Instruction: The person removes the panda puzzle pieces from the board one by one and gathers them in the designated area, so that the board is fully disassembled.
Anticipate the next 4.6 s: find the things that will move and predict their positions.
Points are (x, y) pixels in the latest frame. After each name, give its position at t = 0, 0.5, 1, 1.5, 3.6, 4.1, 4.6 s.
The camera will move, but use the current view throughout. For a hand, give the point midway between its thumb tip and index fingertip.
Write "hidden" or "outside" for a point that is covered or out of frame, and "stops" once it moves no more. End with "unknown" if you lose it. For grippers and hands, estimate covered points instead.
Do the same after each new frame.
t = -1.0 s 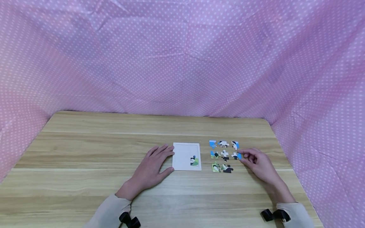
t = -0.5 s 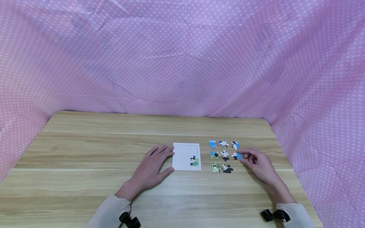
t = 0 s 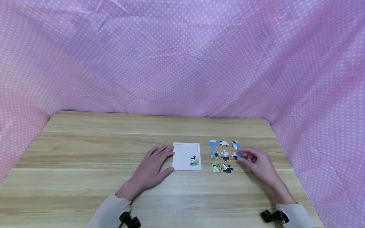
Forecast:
right hand: (238, 157) (233, 158) (222, 160) (212, 160) (194, 165) stops

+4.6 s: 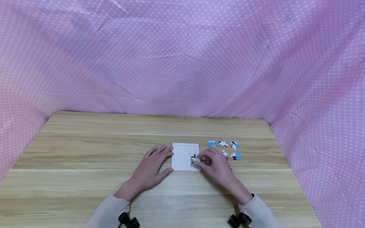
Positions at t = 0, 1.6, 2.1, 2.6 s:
green panda corner puzzle piece: (195, 160) (227, 166) (235, 167) (238, 169)
right hand: (195, 164) (230, 169) (236, 171) (240, 172)

